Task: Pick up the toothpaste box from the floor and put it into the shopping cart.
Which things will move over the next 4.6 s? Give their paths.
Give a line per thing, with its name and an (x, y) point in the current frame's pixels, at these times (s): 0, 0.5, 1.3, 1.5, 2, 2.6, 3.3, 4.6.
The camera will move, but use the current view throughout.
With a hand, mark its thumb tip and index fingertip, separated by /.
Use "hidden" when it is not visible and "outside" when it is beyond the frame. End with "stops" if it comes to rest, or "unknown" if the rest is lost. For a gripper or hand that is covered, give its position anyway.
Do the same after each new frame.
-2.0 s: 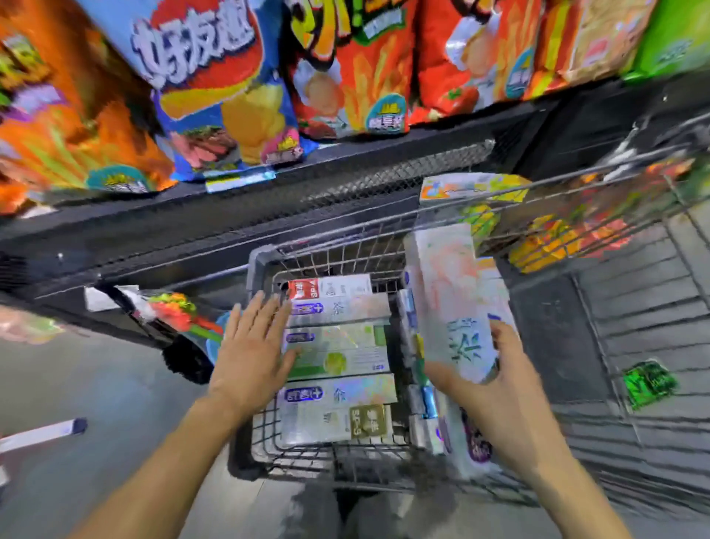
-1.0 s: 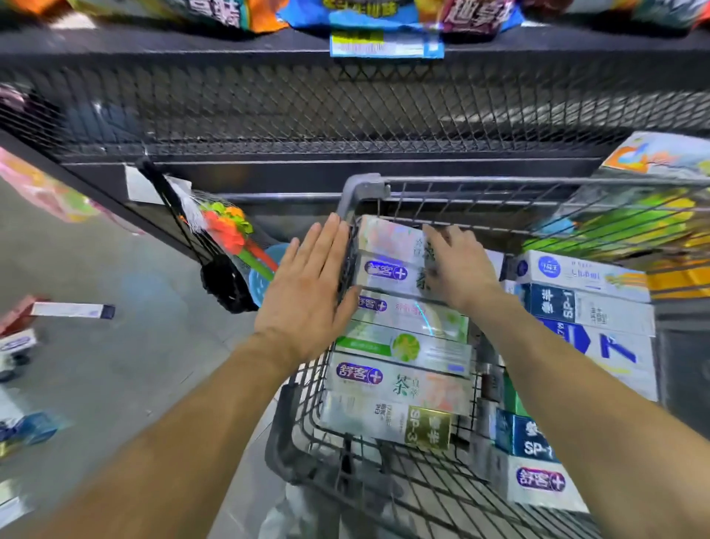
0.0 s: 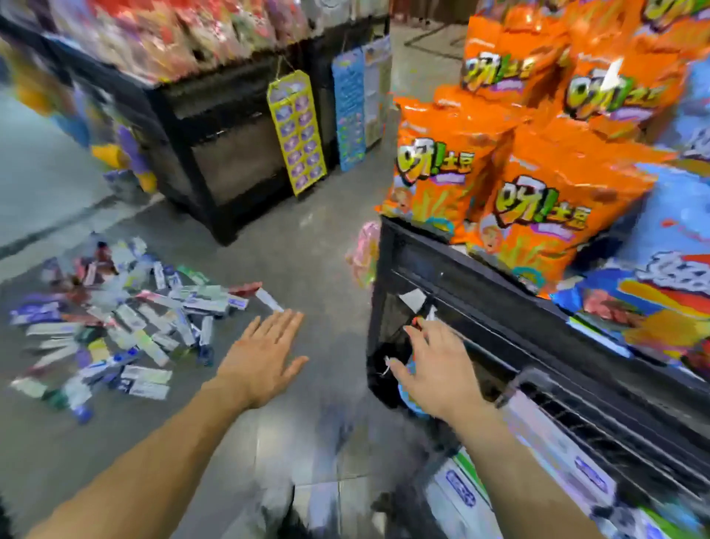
green and white tea toothpaste box: hidden (208, 285) (208, 285) (208, 285) (208, 285) (208, 285) (225, 294) (157, 60)
white toothpaste box with lime-green end: (270, 301) (270, 301) (270, 301) (270, 301) (271, 303) (269, 301) (264, 300) (219, 107)
left hand: (304, 356)/(293, 318) (98, 314)/(95, 300) (203, 272)/(196, 273) (221, 290)/(215, 287) (240, 309)/(235, 301) (243, 305)/(241, 310) (242, 306)/(238, 309) (202, 100)/(208, 109)
right hand: (390, 362)/(411, 347) (187, 297)/(210, 276) (241, 274)/(251, 268) (252, 289)/(262, 283) (268, 310)/(276, 304) (263, 298)/(268, 299) (259, 299)/(262, 303) (205, 112)/(226, 91)

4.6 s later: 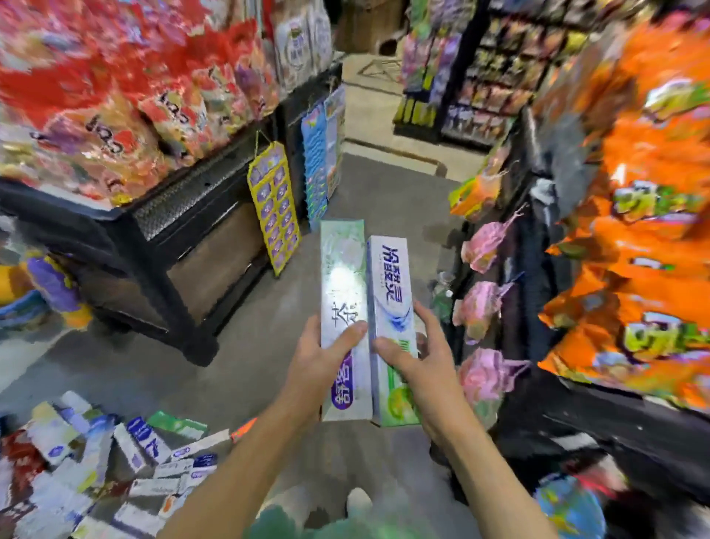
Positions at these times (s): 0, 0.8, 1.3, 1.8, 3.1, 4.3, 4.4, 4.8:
green and white tea toothpaste box: (345, 320) outside outside outside outside stops
white toothpaste box with lime-green end: (393, 330) hidden hidden outside outside outside outside hidden
left hand: (369, 328)/(349, 321) outside outside outside outside outside outside outside
right hand: (377, 346)/(402, 305) outside unknown

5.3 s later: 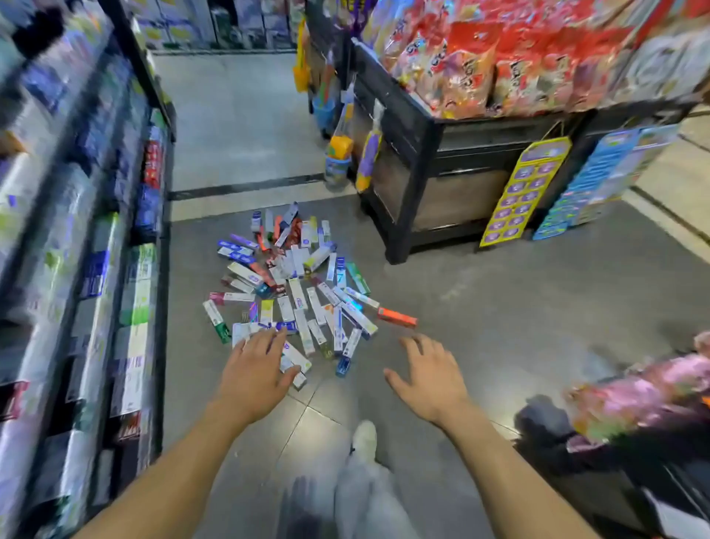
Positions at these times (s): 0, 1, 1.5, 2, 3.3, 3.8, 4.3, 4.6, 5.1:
blue and white Crest toothpaste box: (337, 329) (337, 329) (337, 329) (338, 330) (400, 192) (557, 241) outside hidden outside
teal and silver SP-1 toothpaste box: (348, 351) (348, 351) (348, 351) (350, 351) (440, 214) (593, 322) hidden hidden hidden
left hand: (298, 365)/(281, 339) (335, 326)/(328, 317) (337, 335)/(331, 325) (345, 332)/(337, 325) (414, 192)/(403, 191) (582, 261)/(578, 252) outside unknown
right hand: (383, 367)/(401, 342) (354, 331)/(362, 323) (348, 342)/(357, 335) (346, 347)/(352, 349) (444, 215)/(438, 205) (569, 295)/(602, 301) unknown

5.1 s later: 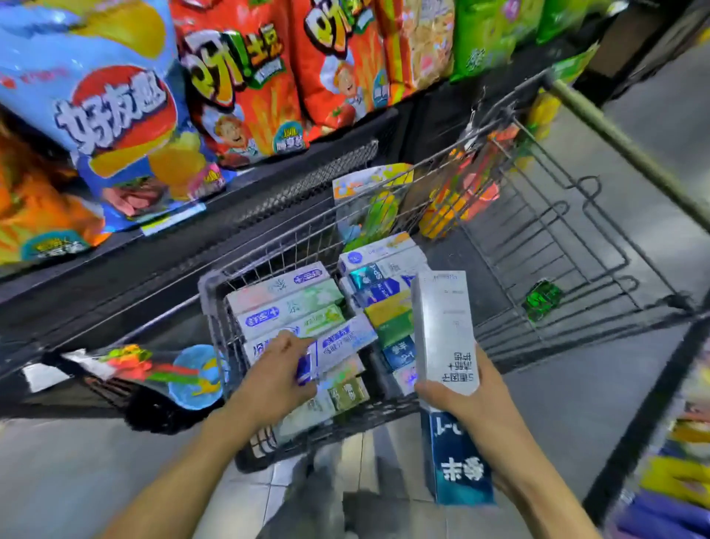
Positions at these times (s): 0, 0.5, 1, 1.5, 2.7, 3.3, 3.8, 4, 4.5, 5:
blue and white Crest toothpaste box: (322, 351) (308, 353) (299, 357) (299, 357) hidden hidden hidden hidden hidden hidden
teal and silver SP-1 toothpaste box: (451, 383) (397, 330) (352, 336) (320, 393) hidden hidden hidden hidden hidden hidden
left hand: (316, 386)/(316, 344) (304, 381)/(298, 343) (286, 366)/(268, 334) (248, 376)/(213, 353) outside outside outside outside outside outside
right hand: (416, 392)/(431, 346) (377, 338)/(388, 304) (346, 363)/(338, 315) (336, 405)/(315, 379) outside outside outside outside outside outside

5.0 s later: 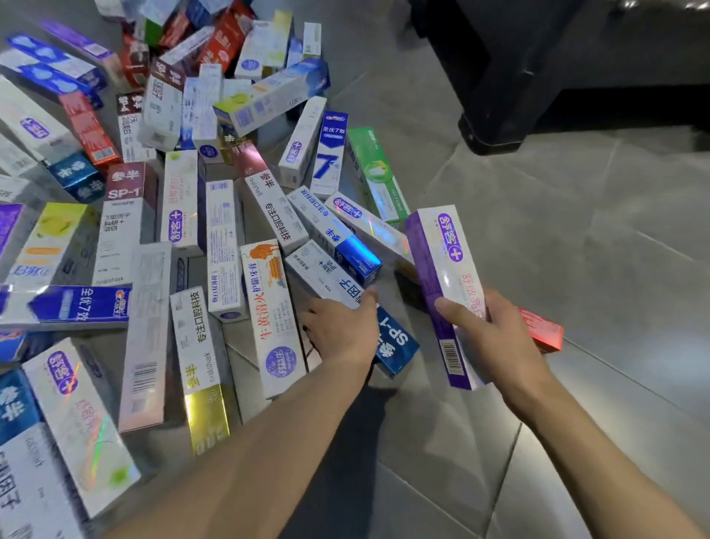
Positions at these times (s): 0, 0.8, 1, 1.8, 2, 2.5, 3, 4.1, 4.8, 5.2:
teal and silver SP-1 toothpaste box: (349, 302) (380, 278) hidden hidden hidden hidden hidden hidden hidden hidden
purple and white toothpaste box: (449, 297) (502, 273) outside hidden hidden hidden hidden hidden hidden hidden
left hand: (372, 286)/(323, 298) (404, 270)/(352, 253) outside unknown
right hand: (434, 298)/(446, 296) (460, 281)/(479, 274) outside/(704, 102) unknown

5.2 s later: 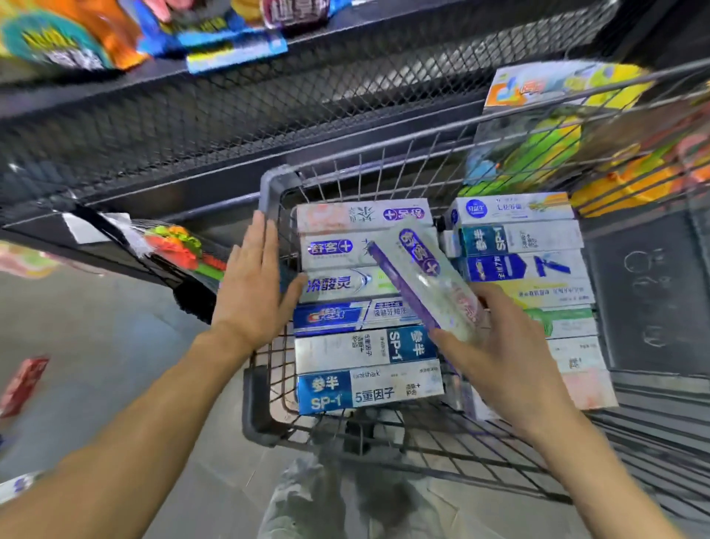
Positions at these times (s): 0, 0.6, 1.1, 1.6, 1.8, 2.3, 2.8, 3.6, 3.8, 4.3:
purple and white toothpaste box: (430, 291) (355, 212) (344, 211) (252, 256) (252, 256) hidden hidden hidden hidden hidden
red-orange toothpaste box: (22, 386) (22, 386) (22, 386) (22, 386) (22, 386) (22, 386) (22, 386) (17, 390) (17, 390) (1, 379)
left hand: (303, 274)/(266, 223) (294, 267)/(253, 224) (290, 258)/(248, 218) outside outside outside outside outside outside outside
right hand: (430, 333)/(450, 292) (356, 227)/(357, 188) (346, 233)/(353, 202) outside/(34, 303) outside outside outside (20, 394)/(11, 387) (15, 395)/(14, 386) outside/(1, 382)

